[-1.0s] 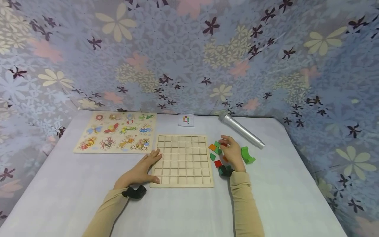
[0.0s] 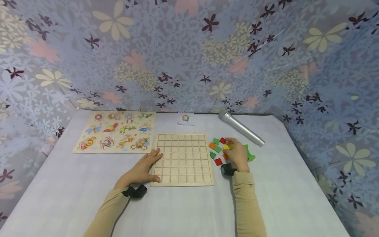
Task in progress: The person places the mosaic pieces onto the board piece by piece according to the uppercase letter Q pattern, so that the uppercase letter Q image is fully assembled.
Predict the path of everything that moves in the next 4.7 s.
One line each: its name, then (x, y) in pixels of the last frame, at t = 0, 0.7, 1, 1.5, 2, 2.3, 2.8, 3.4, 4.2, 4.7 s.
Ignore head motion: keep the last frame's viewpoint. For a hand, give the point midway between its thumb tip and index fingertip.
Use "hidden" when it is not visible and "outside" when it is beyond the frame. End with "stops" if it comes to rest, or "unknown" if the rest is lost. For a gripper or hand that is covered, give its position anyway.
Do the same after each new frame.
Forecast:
yellow quarter-circle mosaic piece: (226, 147) (226, 148) (227, 149) (224, 147) (200, 144) (192, 143) (188, 144) stops
right hand: (229, 144) (228, 146) (227, 146) (229, 142) (204, 139) (196, 137) (191, 141) (194, 139) (241, 148) (236, 150)

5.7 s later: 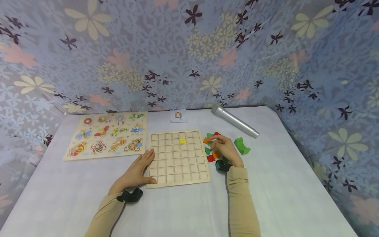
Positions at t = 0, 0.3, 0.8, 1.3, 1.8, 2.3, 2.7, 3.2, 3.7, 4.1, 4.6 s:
yellow quarter-circle mosaic piece: (216, 147) (218, 146) (220, 146) (196, 137) (174, 138) (169, 141) stops
right hand: (217, 141) (223, 143) (222, 144) (203, 135) (182, 136) (177, 138) (175, 138) (174, 140) (210, 127) (224, 133) (220, 136)

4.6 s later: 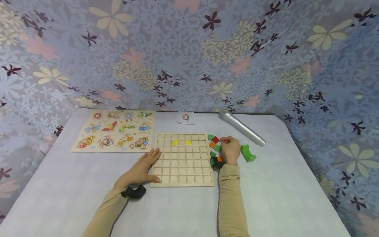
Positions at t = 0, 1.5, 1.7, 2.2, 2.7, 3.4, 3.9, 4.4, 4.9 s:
red square mosaic piece: (216, 140) (192, 137) (187, 137) (181, 142) stops
red square mosaic piece: (215, 162) (215, 162) (215, 162) (215, 162) (215, 162) (215, 162) (215, 162) (214, 158) (198, 154)
right hand: (226, 141) (198, 137) (193, 137) (189, 140) (190, 139) (225, 164) (220, 161) (218, 157) (205, 153)

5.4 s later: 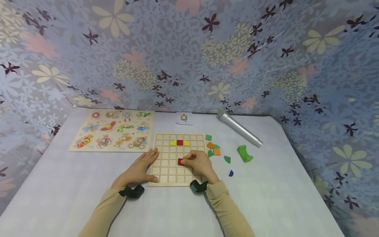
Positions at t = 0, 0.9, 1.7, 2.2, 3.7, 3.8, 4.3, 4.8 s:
orange square mosaic piece: (217, 152) (216, 152) (213, 147) (200, 139) (173, 148) stops
right hand: (188, 160) (220, 148) (218, 146) (206, 137) (216, 140) (218, 141) (214, 144) (212, 141)

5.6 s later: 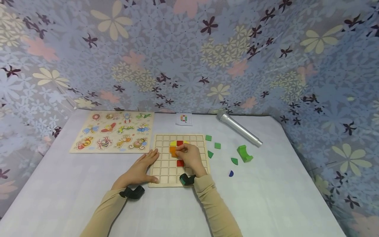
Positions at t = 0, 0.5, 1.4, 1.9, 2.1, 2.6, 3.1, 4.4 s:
green quarter-circle mosaic piece: (210, 154) (210, 154) (210, 153) (210, 151) (210, 151) (211, 149) (203, 144) (173, 162)
right hand: (181, 151) (179, 153) (215, 150) (214, 147) (213, 148) (213, 149) (207, 144) (178, 161)

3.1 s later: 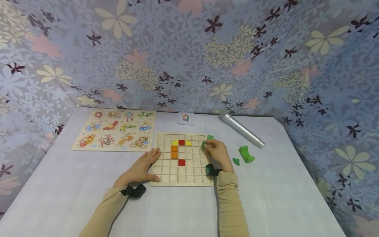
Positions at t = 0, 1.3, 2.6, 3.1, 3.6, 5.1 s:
green quarter-circle mosaic piece: (205, 144) (174, 161) stops
green quarter-circle mosaic piece: (236, 161) (236, 161) (236, 161) (229, 159) (224, 152) (217, 151)
right hand: (208, 144) (179, 160) (245, 161) (234, 158) (225, 149) (223, 147)

